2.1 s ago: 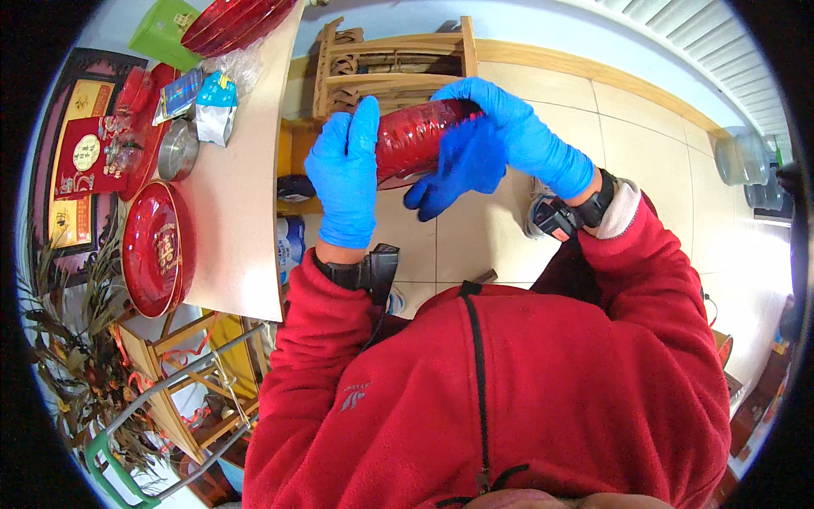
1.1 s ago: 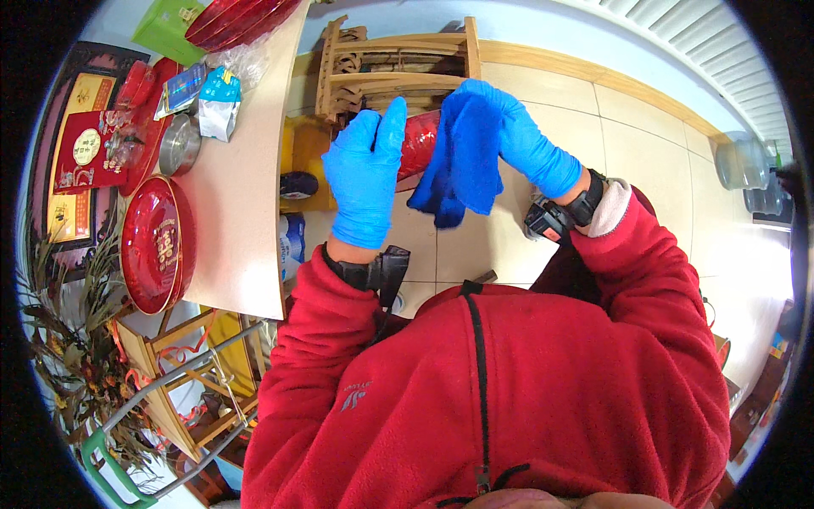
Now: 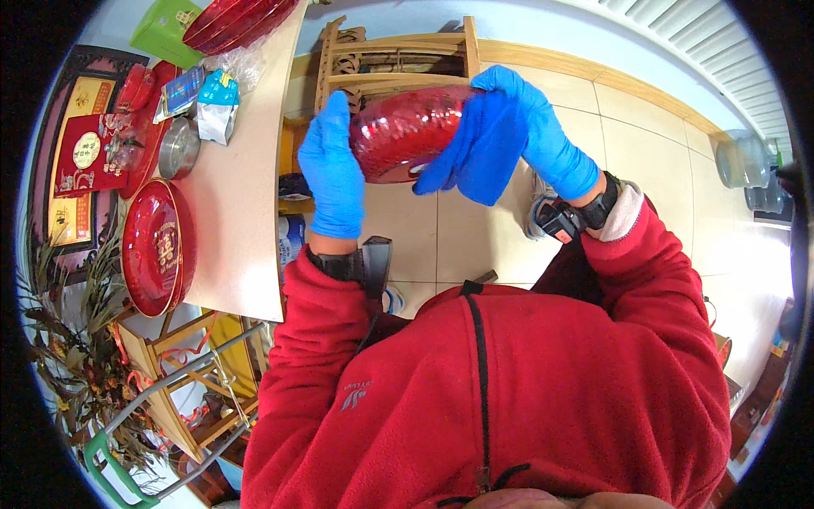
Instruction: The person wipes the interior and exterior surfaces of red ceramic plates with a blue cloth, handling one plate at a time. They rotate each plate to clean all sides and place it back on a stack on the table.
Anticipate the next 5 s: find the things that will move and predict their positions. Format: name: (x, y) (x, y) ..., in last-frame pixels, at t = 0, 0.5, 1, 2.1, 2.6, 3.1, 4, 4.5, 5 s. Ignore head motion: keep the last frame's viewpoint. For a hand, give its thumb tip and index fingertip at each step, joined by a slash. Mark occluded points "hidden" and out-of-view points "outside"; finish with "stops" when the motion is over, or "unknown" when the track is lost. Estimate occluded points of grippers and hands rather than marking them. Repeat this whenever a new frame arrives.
red plate with gold lettering: (410, 135) (405, 138) (410, 140) (424, 126) (450, 104) (433, 79) (454, 85) (436, 100) (443, 108)
blue cloth: (478, 148) (474, 150) (472, 149) (481, 153) (508, 150) (489, 129) (498, 127) (483, 114) (474, 123)
left hand: (339, 104)/(344, 95) (337, 107)/(343, 99) (353, 105)/(355, 104) (371, 88)/(373, 75) (363, 73)/(374, 64) (341, 50)/(360, 48) (395, 39)/(391, 68) (398, 58)/(389, 84) (429, 67)/(410, 92)
right hand: (479, 114)/(471, 75) (474, 113)/(461, 88) (480, 111)/(462, 90) (491, 111)/(470, 82) (524, 88)/(507, 73) (488, 82)/(484, 42) (514, 79)/(504, 64) (487, 87)/(482, 66) (483, 86)/(471, 65)

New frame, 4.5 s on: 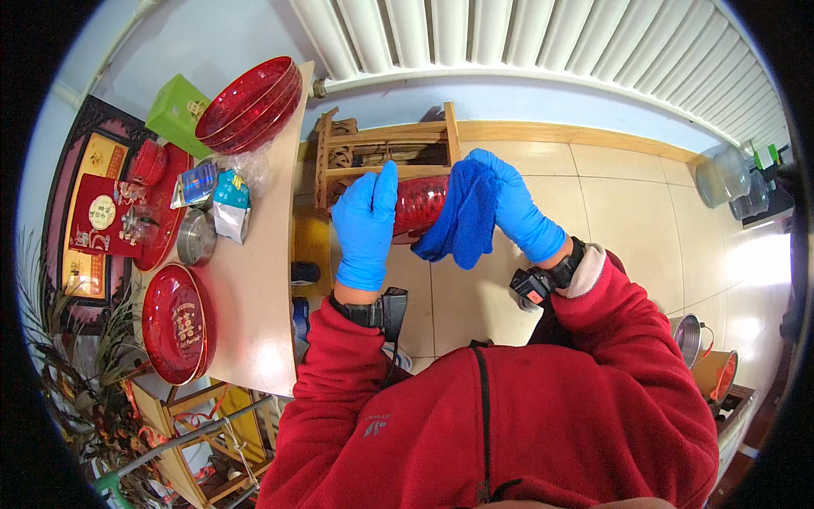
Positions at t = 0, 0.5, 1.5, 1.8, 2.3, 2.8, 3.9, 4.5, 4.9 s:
red plate with gold lettering: (420, 206) (426, 212) (427, 210) (436, 211) (429, 156) (431, 144) (456, 134) (227, 34) (236, 92)
blue cloth: (462, 214) (455, 221) (465, 234) (449, 249) (509, 185) (502, 203) (500, 194) (496, 192) (489, 193)
left hand: (385, 171)/(380, 193) (412, 178)/(397, 200) (400, 180)/(393, 197) (413, 184)/(403, 202) (440, 215)/(430, 203) (436, 223)/(451, 218) (421, 155)/(364, 100) (187, 101)/(197, 77) (203, 109)/(209, 111)
right hand: (463, 188)/(458, 169) (460, 186)/(449, 167) (468, 182)/(458, 177) (457, 203)/(451, 191) (541, 129)/(522, 112) (493, 164)/(484, 144) (511, 140)/(506, 132) (497, 154)/(482, 140) (489, 158)/(475, 150)

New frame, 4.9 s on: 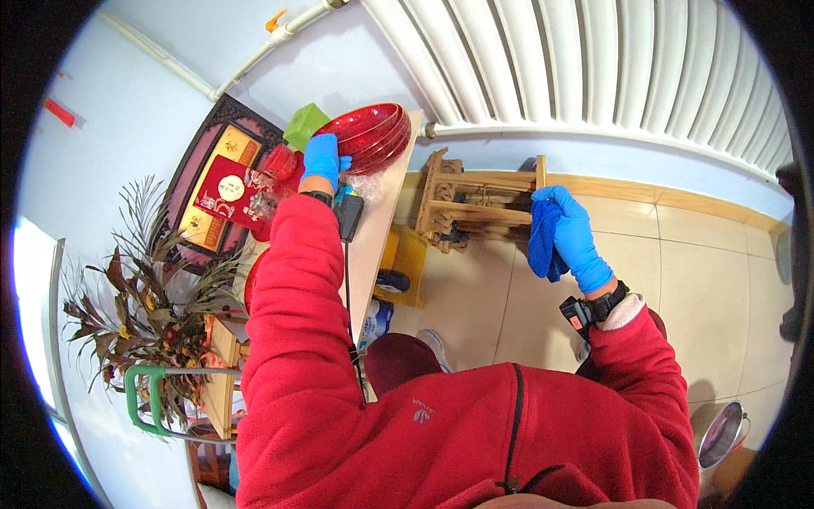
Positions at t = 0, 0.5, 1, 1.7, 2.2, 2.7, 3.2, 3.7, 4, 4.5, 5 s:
red plate with gold lettering: (253, 282) (253, 282) (277, 282) (273, 278) (441, 200) (518, 179) (504, 206) (514, 241) (510, 237) (511, 241) (495, 225)
blue cloth: (544, 238) (551, 242) (557, 249) (556, 248) (524, 248) (539, 244) (565, 221) (535, 202) (500, 198) (509, 212) (512, 241)
left hand: (332, 134)/(337, 136) (274, 173)/(277, 168) (293, 313)/(288, 300) (255, 298)/(252, 288) (385, 272)/(400, 252) (506, 232)/(468, 186) (473, 242)/(464, 205) (478, 227)/(483, 225) (471, 226)/(482, 220) (472, 226)/(478, 222) (451, 217)/(462, 212)
right hand: (549, 209)/(536, 201) (558, 203)/(546, 201) (568, 206)/(552, 198) (562, 209)/(550, 201) (534, 223)/(518, 202) (545, 210)/(541, 198) (563, 191)/(567, 183) (509, 228)/(509, 207) (481, 263)/(468, 241) (507, 238)/(502, 222) (522, 256)/(524, 239)

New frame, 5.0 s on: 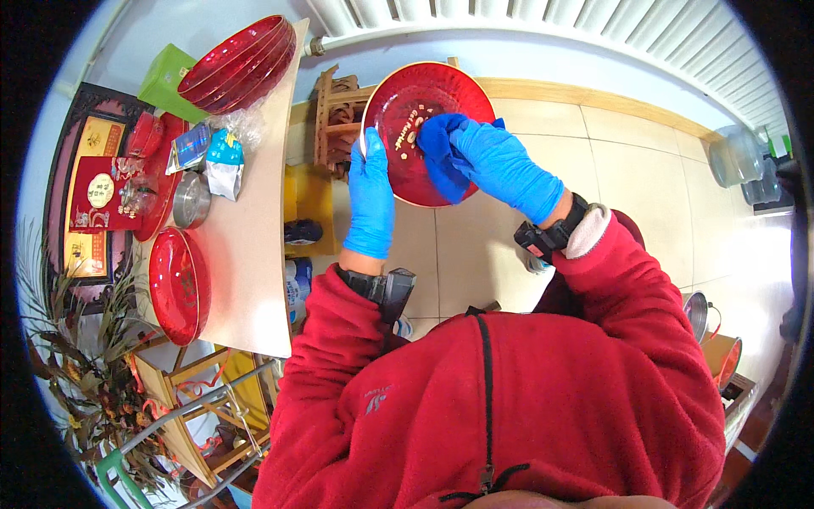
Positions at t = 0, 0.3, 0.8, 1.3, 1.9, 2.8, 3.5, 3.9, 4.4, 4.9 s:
red plate with gold lettering: (427, 134) (447, 147) (403, 130) (415, 120) (423, 106) (455, 166) (453, 170) (456, 146) (415, 122) (428, 127)
blue cloth: (444, 153) (413, 145) (434, 148) (482, 102) (466, 173) (443, 148) (436, 208) (476, 111) (494, 121) (499, 110)
left hand: (366, 134)/(375, 127) (380, 139)/(398, 134) (341, 134)/(350, 124) (361, 147)/(358, 133) (417, 151)/(353, 113) (416, 148)/(407, 125) (414, 146)/(404, 127) (420, 148)/(398, 124) (359, 138)/(352, 124) (477, 194)/(471, 149)
right hand: (461, 168)/(459, 148) (411, 193)/(397, 165) (441, 177)/(449, 162) (472, 107)/(488, 81) (456, 133)/(450, 120) (449, 157)/(426, 145) (438, 203)/(412, 190) (478, 118)/(472, 94) (485, 106)/(475, 101) (481, 110)/(480, 96)

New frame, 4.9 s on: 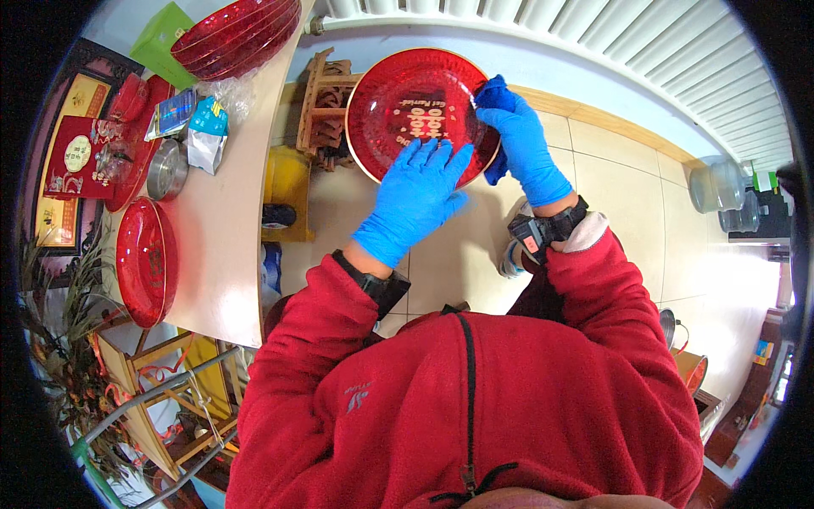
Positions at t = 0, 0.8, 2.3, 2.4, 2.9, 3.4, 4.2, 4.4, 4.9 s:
red plate with gold lettering: (422, 120) (428, 144) (452, 164) (443, 146) (466, 179) (441, 186) (469, 155) (466, 182) (432, 136)
blue cloth: (496, 112) (449, 100) (500, 107) (503, 106) (482, 131) (441, 125) (510, 104) (460, 122) (458, 83)
left hand: (464, 192)/(464, 146) (431, 163)/(433, 144) (431, 168)/(401, 123) (416, 153)/(387, 113) (450, 196)/(438, 134) (445, 190)/(435, 151) (450, 212)/(452, 169) (480, 218)/(471, 194) (457, 184)/(448, 151)
right hand: (479, 109)/(478, 95) (438, 128)/(443, 90) (510, 87)/(481, 80) (513, 90)/(492, 79) (479, 119)/(472, 110) (439, 152)/(438, 119) (511, 82)/(489, 76) (468, 116)/(460, 106) (464, 109)/(455, 80)

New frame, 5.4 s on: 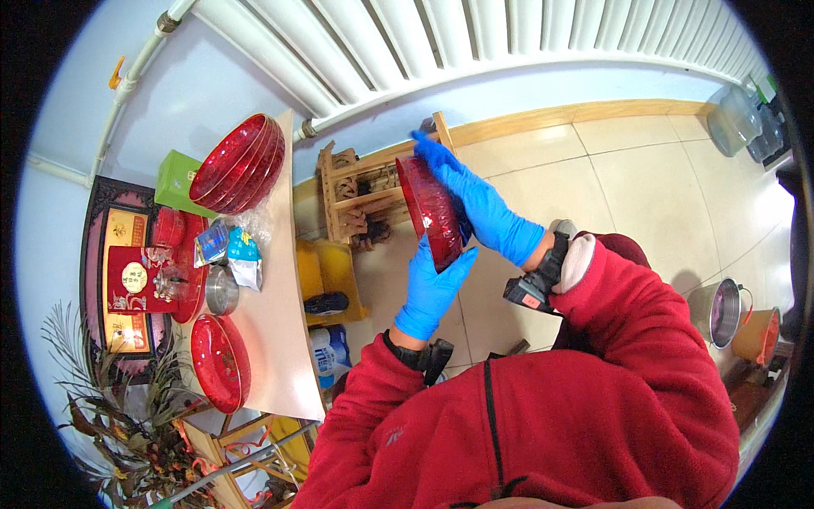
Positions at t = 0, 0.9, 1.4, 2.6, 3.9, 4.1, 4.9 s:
red plate with gold lettering: (432, 211) (411, 218) (425, 213) (400, 230) (414, 235) (384, 220) (411, 215)
blue cloth: (436, 159) (411, 185) (423, 172) (407, 202) (413, 201) (391, 202) (428, 176)
left hand: (472, 254)/(452, 226) (461, 251)/(430, 212) (464, 263)/(425, 216) (452, 235)/(428, 206) (460, 250)/(426, 212) (432, 237)/(418, 211) (469, 260)/(429, 211)
right hand: (443, 168)/(423, 151) (422, 201)/(412, 173) (436, 175)/(414, 160) (418, 218)/(413, 178) (424, 211)/(406, 185) (412, 234)/(400, 191) (434, 182)/(414, 160)

